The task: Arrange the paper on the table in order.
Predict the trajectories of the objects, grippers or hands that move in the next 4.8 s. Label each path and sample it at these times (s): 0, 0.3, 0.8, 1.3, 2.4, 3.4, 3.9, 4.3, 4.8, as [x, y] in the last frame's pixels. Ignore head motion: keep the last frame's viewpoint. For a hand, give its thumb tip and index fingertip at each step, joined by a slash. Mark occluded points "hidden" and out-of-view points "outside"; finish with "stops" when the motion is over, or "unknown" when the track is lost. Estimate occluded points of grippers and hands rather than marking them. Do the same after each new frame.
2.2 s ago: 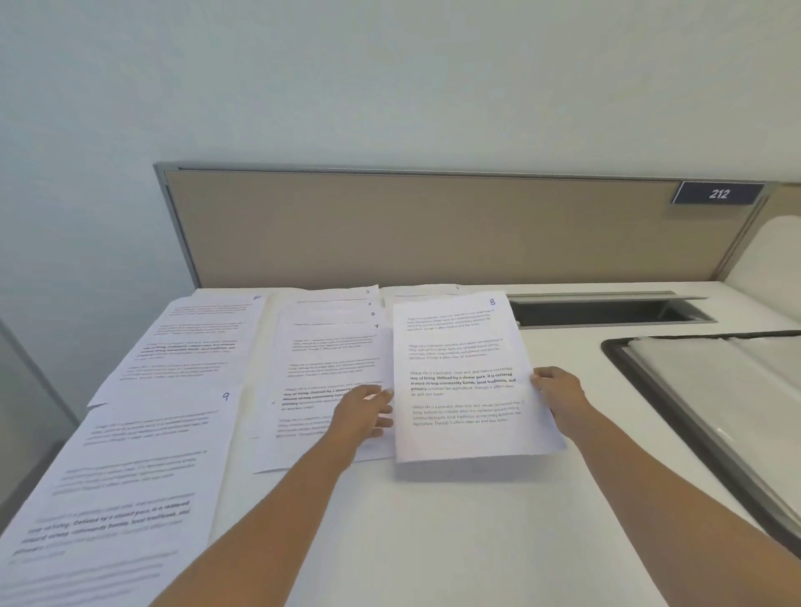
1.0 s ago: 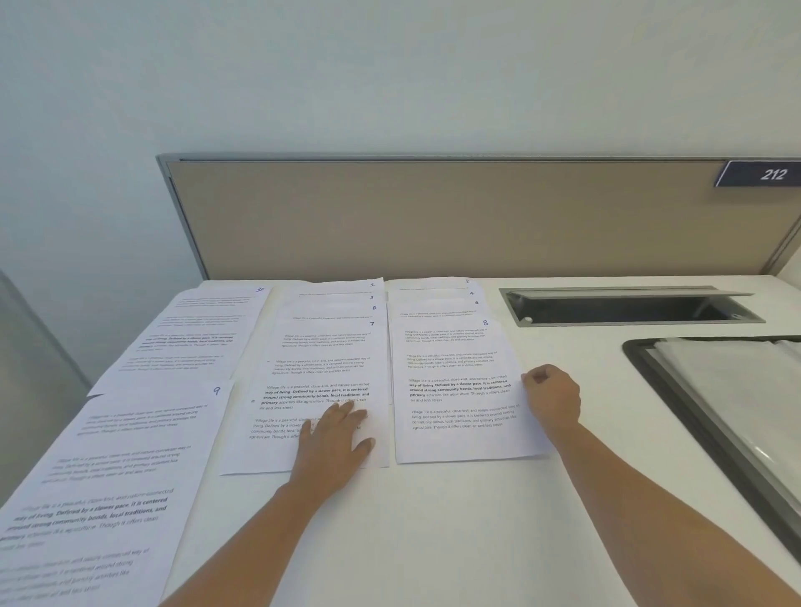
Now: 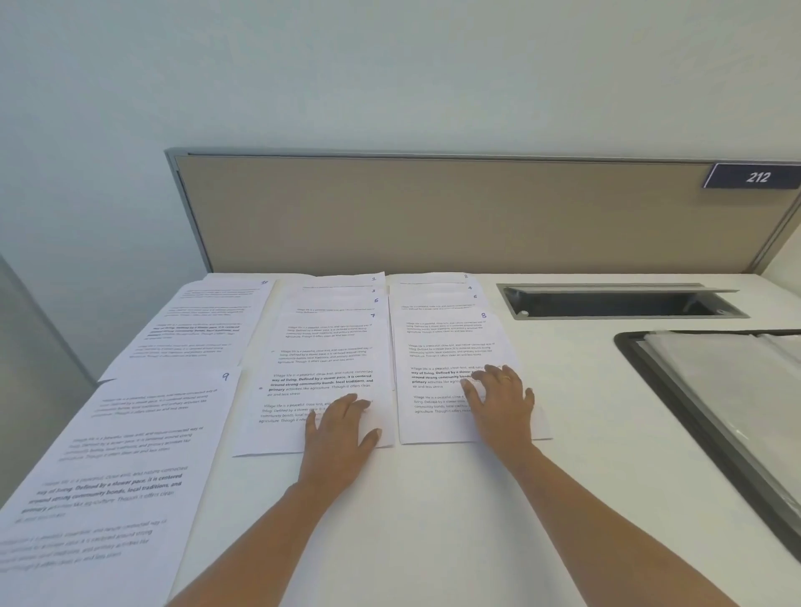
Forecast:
printed sheet numbered 9: [119, 476] [119, 476] [119, 476] [132, 478] [129, 432] [326, 404] [324, 404] stops
left hand: [373, 422]/[365, 394] [348, 426]/[342, 397] [187, 453]/[184, 426] [50, 460]/[29, 455] [18, 445]/[17, 423] [245, 424]/[249, 399] [242, 416]/[248, 397] [221, 402]/[225, 388] [186, 376]/[180, 350]
right hand: [463, 379]/[471, 381] [434, 405]/[442, 415] [319, 415]/[334, 424] [205, 433]/[211, 422] [220, 419]/[231, 410] [394, 393]/[391, 393] [385, 392]/[387, 390] [360, 377]/[361, 375] [240, 370]/[238, 366]

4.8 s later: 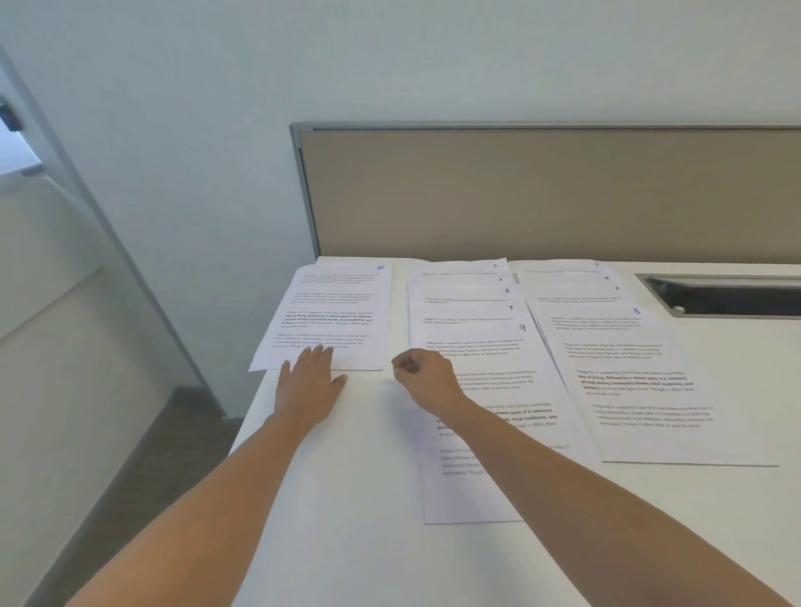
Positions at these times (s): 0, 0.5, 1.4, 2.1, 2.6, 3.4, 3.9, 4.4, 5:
printed sheet numbered 10: [332, 314] [316, 322] [394, 332] [650, 320] [688, 432] [692, 431] [677, 427] [668, 423] [646, 421]
left hand: [339, 369]/[326, 342] [328, 377]/[323, 379] [354, 368]/[330, 358] [514, 367]/[493, 354] [574, 415]/[551, 392] [593, 432]/[568, 395] [588, 449]/[562, 408] [580, 440]/[557, 405] [532, 382]/[509, 359]
right hand: [402, 367]/[395, 362] [364, 365]/[368, 370] [449, 337]/[438, 337] [694, 359]/[688, 353] [758, 443]/[765, 445] [772, 442]/[787, 449] [765, 456]/[776, 463] [766, 447]/[787, 463] [637, 367]/[639, 362]

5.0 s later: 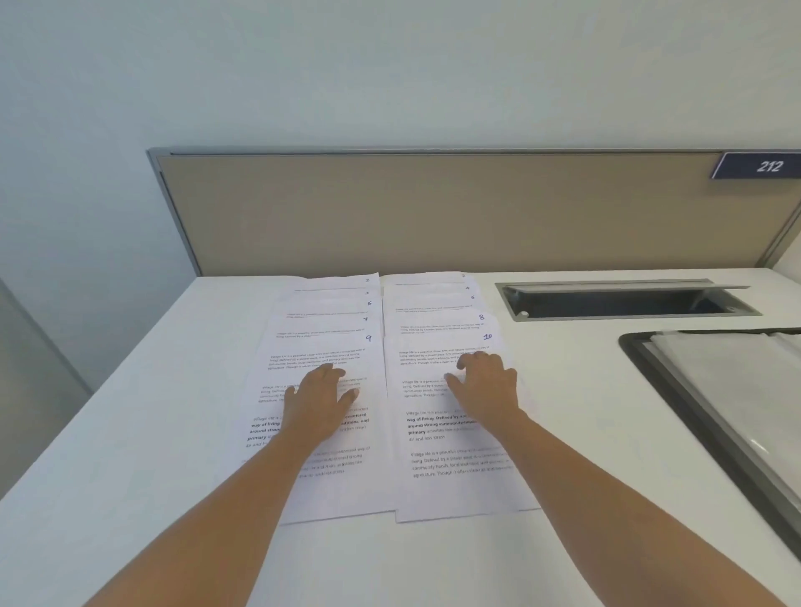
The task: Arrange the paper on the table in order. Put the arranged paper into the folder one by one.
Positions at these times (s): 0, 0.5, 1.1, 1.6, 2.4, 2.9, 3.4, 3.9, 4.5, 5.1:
black zip folder with plastic sleeves: [741, 407] [741, 407] [741, 407] [741, 407] [741, 407] [741, 407] [741, 407] [741, 407] [741, 407] outside
left hand: [352, 386]/[341, 366] [351, 346]/[335, 325] [353, 354]/[337, 333] [354, 359]/[339, 337] [385, 449]/[364, 420] [392, 464]/[373, 430] [473, 462]/[456, 443] [703, 453]/[668, 435] [777, 445]/[709, 408] [749, 439]/[676, 405]
right hand: [450, 367]/[460, 362] [400, 332]/[415, 312] [399, 340]/[414, 320] [402, 337]/[415, 317] [453, 419]/[466, 410] [458, 449]/[473, 417] [534, 449]/[541, 429] [750, 437]/[741, 430] outside outside

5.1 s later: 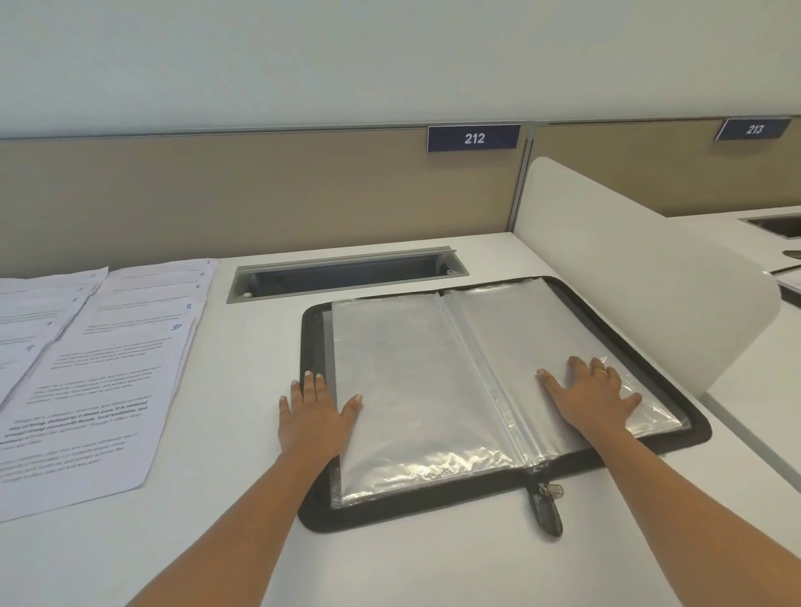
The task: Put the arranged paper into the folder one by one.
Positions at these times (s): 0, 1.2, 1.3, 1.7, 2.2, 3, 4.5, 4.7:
black zip folder with plastic sleeves: [488, 382] [384, 394] [385, 395] [385, 390] [373, 394] [373, 393] [366, 395] [366, 396]
left hand: [355, 392]/[315, 368] [222, 405]/[210, 417] [226, 405]/[210, 409] [226, 416]/[212, 415] [327, 338]/[340, 342] [265, 414]/[221, 396] [159, 418]/[162, 421] [166, 416]/[166, 420]
right hand: [542, 370]/[571, 365] [455, 381]/[488, 369] [456, 382]/[489, 371] [455, 380]/[488, 369] [303, 314]/[316, 337] [500, 355]/[499, 352] [508, 354]/[528, 351] [508, 353]/[528, 351]

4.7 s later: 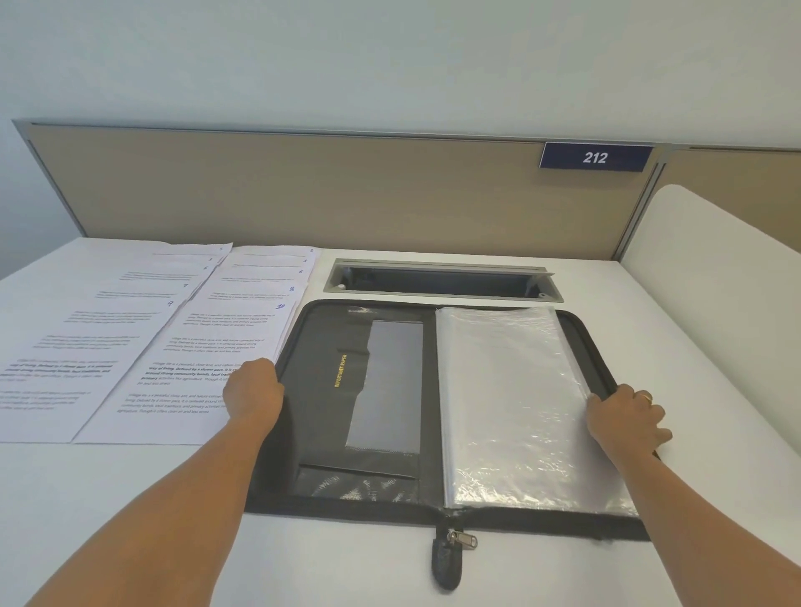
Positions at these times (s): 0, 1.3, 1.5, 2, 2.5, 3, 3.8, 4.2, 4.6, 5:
black zip folder with plastic sleeves: [438, 407] [419, 378] [407, 364] [426, 349] [414, 343] [412, 344] [410, 355] [419, 351] stops
left hand: [266, 386]/[266, 390] [343, 224]/[343, 215] [391, 197]/[398, 177] [424, 185]/[442, 171] [407, 174]/[426, 164] [331, 311]/[331, 296] [327, 371]/[315, 346] [320, 390]/[308, 362] [313, 403]/[304, 372] [285, 404]/[286, 375]
right hand: [602, 398]/[625, 400] [491, 345]/[510, 327] [487, 329]/[512, 311] [515, 325]/[544, 312] [505, 330]/[525, 329] [496, 326]/[512, 329] [466, 357]/[487, 339] [392, 387]/[415, 360] [389, 399]/[412, 373] [381, 394]/[402, 374]

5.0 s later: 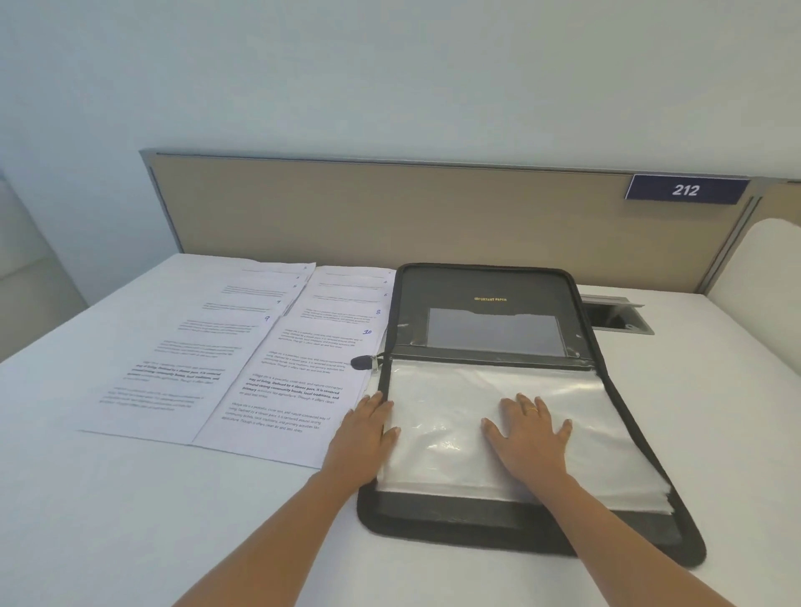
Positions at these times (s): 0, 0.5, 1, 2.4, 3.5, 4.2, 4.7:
printed sheet numbered 1: [279, 267] [279, 267] [279, 267] [280, 268] [282, 256] [291, 208] [293, 179]
left hand: [394, 420]/[390, 391] [267, 373]/[261, 354] [212, 290]/[216, 281] [251, 288]/[250, 276] [233, 296]/[233, 283] [234, 287]/[236, 276] [239, 227]/[233, 213]
right hand: [487, 416]/[501, 397] [353, 367]/[367, 354] [272, 301]/[290, 286] [304, 263]/[310, 265] [306, 239]/[311, 240] [319, 195]/[313, 194] [326, 163]/[325, 161]

